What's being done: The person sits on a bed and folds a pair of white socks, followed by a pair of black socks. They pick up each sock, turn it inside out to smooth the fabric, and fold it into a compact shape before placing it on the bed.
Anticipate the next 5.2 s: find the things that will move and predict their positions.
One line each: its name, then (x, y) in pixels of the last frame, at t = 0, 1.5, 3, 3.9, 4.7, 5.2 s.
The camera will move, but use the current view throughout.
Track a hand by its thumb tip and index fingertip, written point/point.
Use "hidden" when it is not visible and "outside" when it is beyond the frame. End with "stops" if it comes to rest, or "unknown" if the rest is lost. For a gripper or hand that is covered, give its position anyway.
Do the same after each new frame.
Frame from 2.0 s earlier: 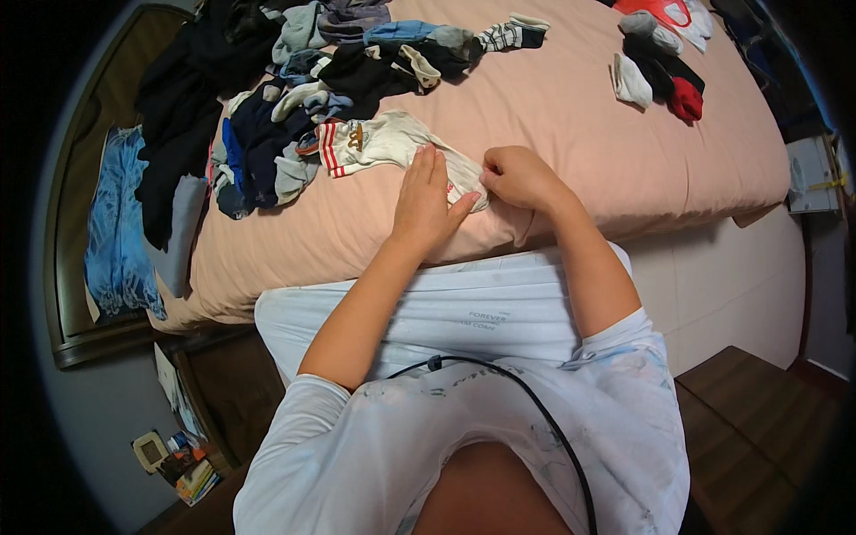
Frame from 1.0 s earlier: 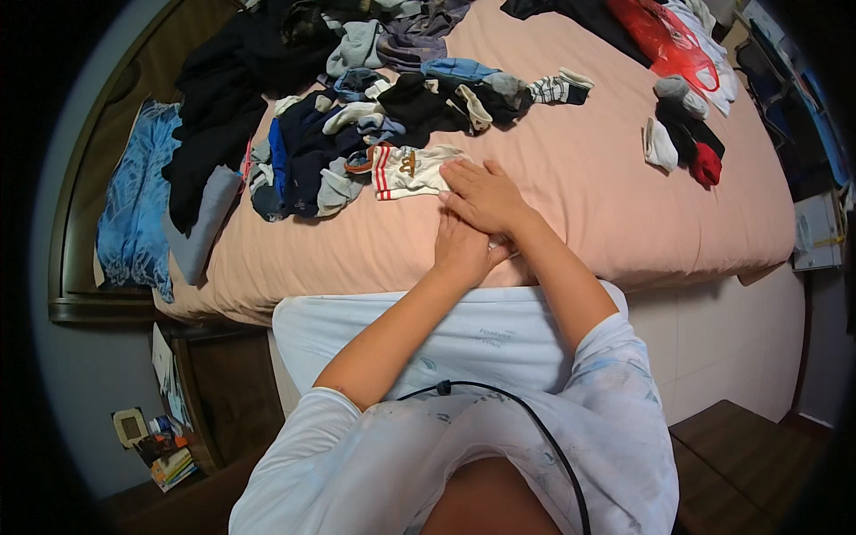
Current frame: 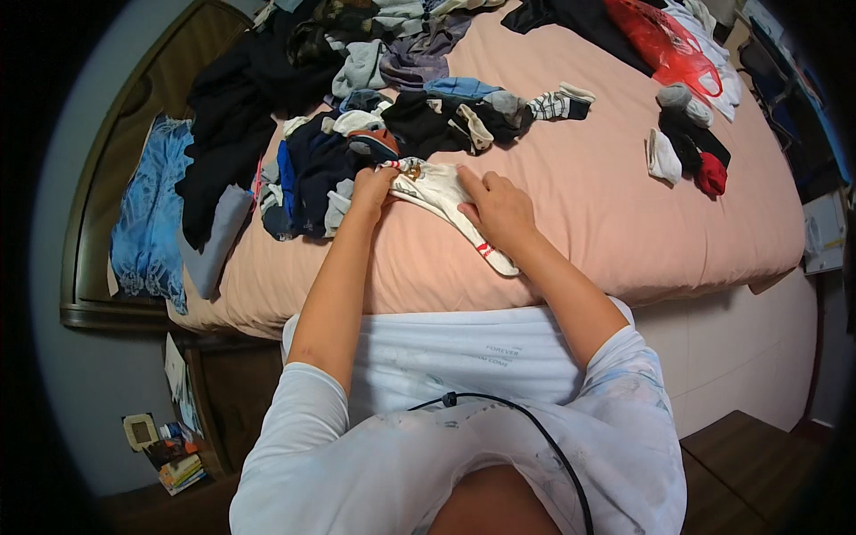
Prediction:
left hand: (394, 170)/(396, 171) (429, 196)/(424, 184) (509, 282)/(510, 260) (494, 259)/(496, 245) (494, 259)/(489, 243) (494, 256)/(484, 247)
right hand: (463, 208)/(465, 178) (458, 213)/(443, 191) (537, 260)/(513, 241) (511, 230)/(519, 225) (513, 243)/(505, 232) (509, 238)/(510, 230)

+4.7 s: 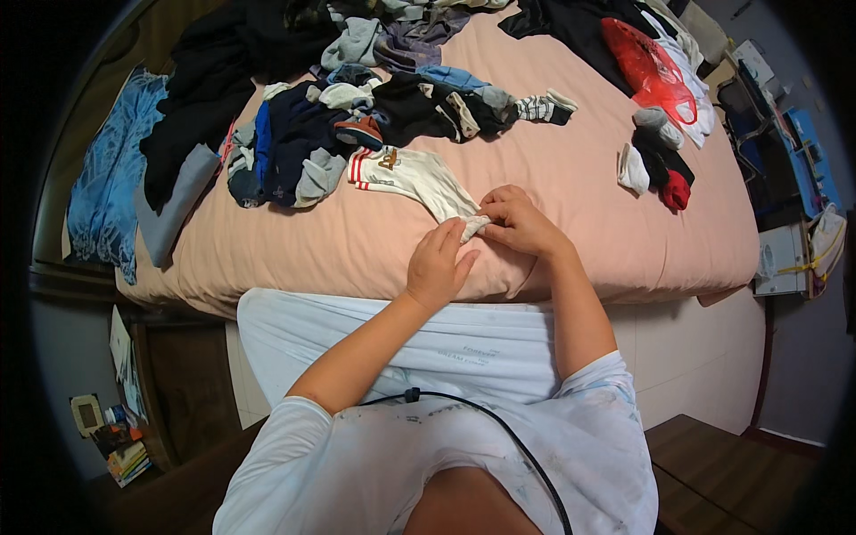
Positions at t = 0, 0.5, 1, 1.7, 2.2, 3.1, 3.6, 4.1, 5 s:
pair of white socks with red stripes: (425, 181) (428, 182) (435, 189) (436, 197) (435, 200) (431, 207) (433, 209) (438, 218) (433, 220)
left hand: (466, 244)/(462, 228) (465, 242)/(456, 233) (470, 256)/(465, 234) (462, 240)/(455, 225) (453, 235)/(446, 229) (446, 231)/(436, 228) (450, 243)/(435, 230) (418, 214)/(414, 219) (415, 207)/(409, 201)
right hand: (485, 231)/(477, 220) (481, 226)/(482, 219) (486, 227)/(488, 218) (478, 224)/(485, 217) (474, 235)/(468, 216) (466, 219)/(465, 210) (460, 223)/(459, 210) (458, 227)/(455, 218) (450, 224)/(437, 201)

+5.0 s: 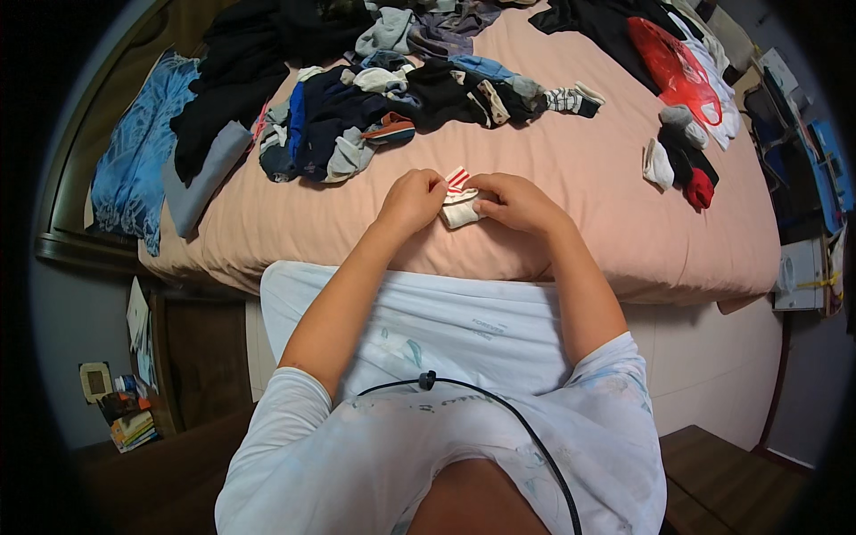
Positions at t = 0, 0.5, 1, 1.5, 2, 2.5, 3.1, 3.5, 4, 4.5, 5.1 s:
pair of white socks with red stripes: (460, 202) (459, 201) (469, 201) (485, 199) (473, 206) (470, 207) (471, 205) (472, 205) (465, 204) (438, 204) (432, 193)
left hand: (443, 189)/(438, 184) (442, 181)/(441, 177) (460, 174)/(454, 172) (473, 212)/(472, 206) (461, 224)/(468, 216) (455, 225)/(461, 221) (452, 217)/(452, 199) (451, 226)/(449, 202) (448, 218)/(443, 198) (423, 217)/(425, 200) (424, 204)/(414, 189)
right hand: (477, 207)/(466, 184) (478, 203)/(465, 187) (484, 211)/(475, 192) (481, 208)/(472, 183) (479, 215)/(457, 191) (477, 212)/(460, 194) (483, 217)/(485, 192) (482, 215)/(490, 194) (475, 212)/(475, 192) (439, 207)/(445, 200) (448, 197)/(460, 199)

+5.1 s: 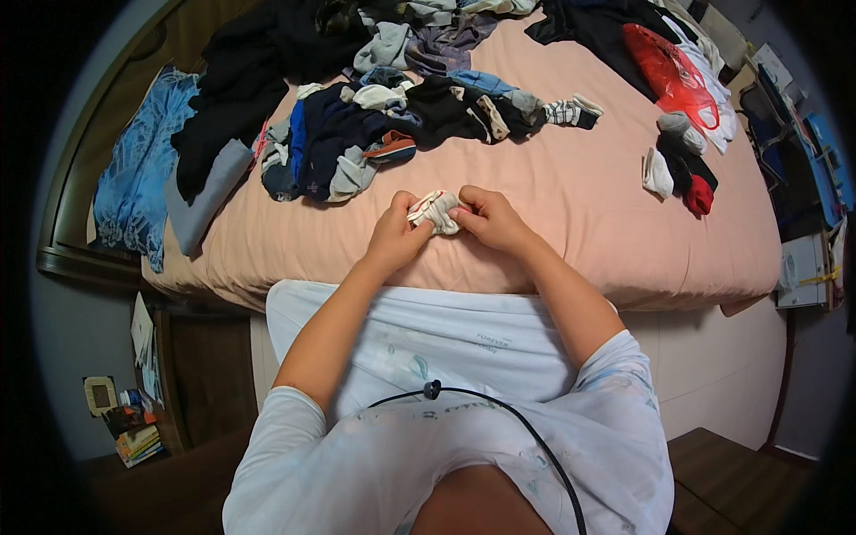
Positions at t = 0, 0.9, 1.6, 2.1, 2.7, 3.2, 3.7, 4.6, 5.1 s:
pair of white socks with red stripes: (435, 213) (452, 203) (669, 164) (661, 167) stops
black and white striped sock: (571, 114) (571, 114) (571, 114) (571, 114) (512, 145) (537, 140) stops
light gray sock: (524, 102) (524, 102) (524, 102) (524, 102) (524, 102) (486, 135) (422, 165) (553, 112) (553, 112)
black sock with patterned cream cuff: (480, 118) (480, 118) (480, 118) (480, 118) (480, 118) (480, 118) (480, 118) (446, 173) (446, 181)
plain black sock: hidden hidden hidden hidden hidden hidden (499, 136) (499, 136) (486, 122)
left hand: (426, 222)/(416, 207) (441, 212)/(433, 205) (450, 220)/(445, 217) (451, 216)/(447, 216) (443, 210)/(433, 203) (468, 139)/(470, 130) (411, 172)/(434, 172) (446, 210)/(454, 205) (430, 111)/(417, 97)
right hand: (450, 215)/(462, 216) (449, 220)/(445, 185) (650, 181)/(652, 157) (583, 156)/(617, 130) (489, 185)/(493, 185) (547, 138)/(543, 125) (440, 174)/(442, 142) (463, 204)/(450, 186) (501, 146)/(503, 129)

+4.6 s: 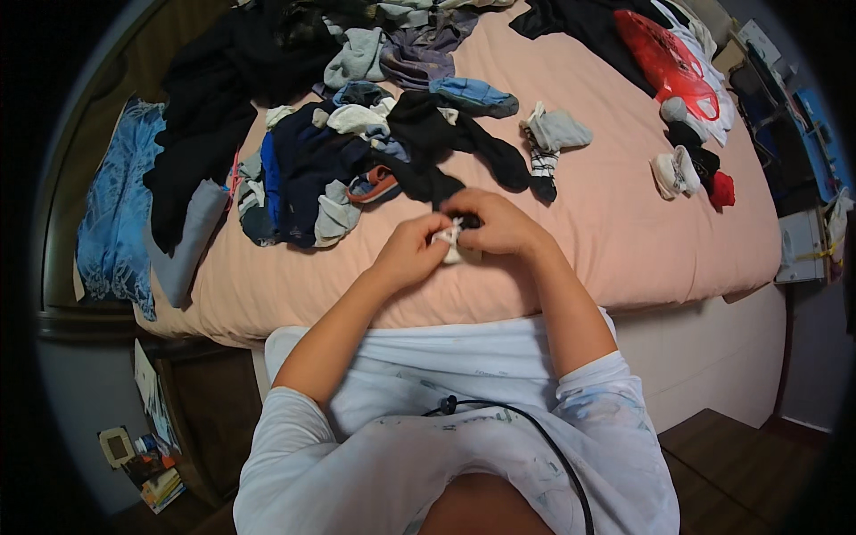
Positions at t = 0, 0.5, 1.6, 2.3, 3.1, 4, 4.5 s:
black sock with patterned cream cuff: (444, 207) (447, 224) (447, 224) (446, 215) (483, 223) (463, 227) (476, 224)
black sock with patterned cream cuff: (421, 123) (429, 127) (404, 230) (416, 277) (407, 269) (358, 205) (358, 205)
plain black sock: (499, 156) (482, 139) (518, 182) (598, 131) stops
left hand: (445, 241)/(453, 234) (418, 127)/(401, 111) (438, 287)/(412, 272) (411, 280)/(420, 215) (386, 209)/(399, 211) (446, 246)/(436, 189) (435, 240)/(434, 237)
right hand: (463, 233)/(447, 213) (499, 163)/(500, 142) (538, 160)/(539, 160) (488, 223)/(474, 214) (519, 192)/(522, 205) (514, 180)/(464, 166) (551, 171)/(548, 168)

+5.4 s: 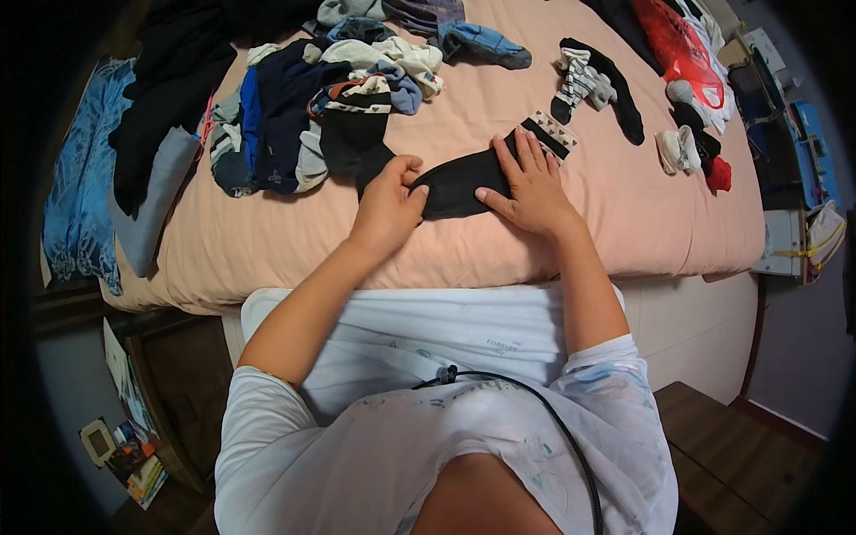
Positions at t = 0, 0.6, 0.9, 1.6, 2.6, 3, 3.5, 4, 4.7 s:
black sock with patterned cream cuff: (484, 178) (523, 163) stops
black sock with patterned cream cuff: (358, 144) (358, 144) (365, 164) (423, 188) (515, 122) (475, 131) (468, 158) (458, 166) (469, 139)
left hand: (424, 190)/(421, 170) (384, 149)/(367, 130) (338, 112)/(340, 106) (405, 159)/(400, 132) (435, 174)/(445, 153) (377, 129)/(395, 109) (435, 178)/(445, 157) (420, 169)/(415, 156) (369, 108)/(371, 98)
right hand: (483, 186)/(498, 136) (498, 154)/(515, 119) (430, 185)/(433, 154) (474, 152)/(441, 133) (616, 114)/(576, 79) (592, 121)/(576, 106) (457, 185)/(457, 165) (470, 172)/(472, 170) (545, 160)/(533, 137)

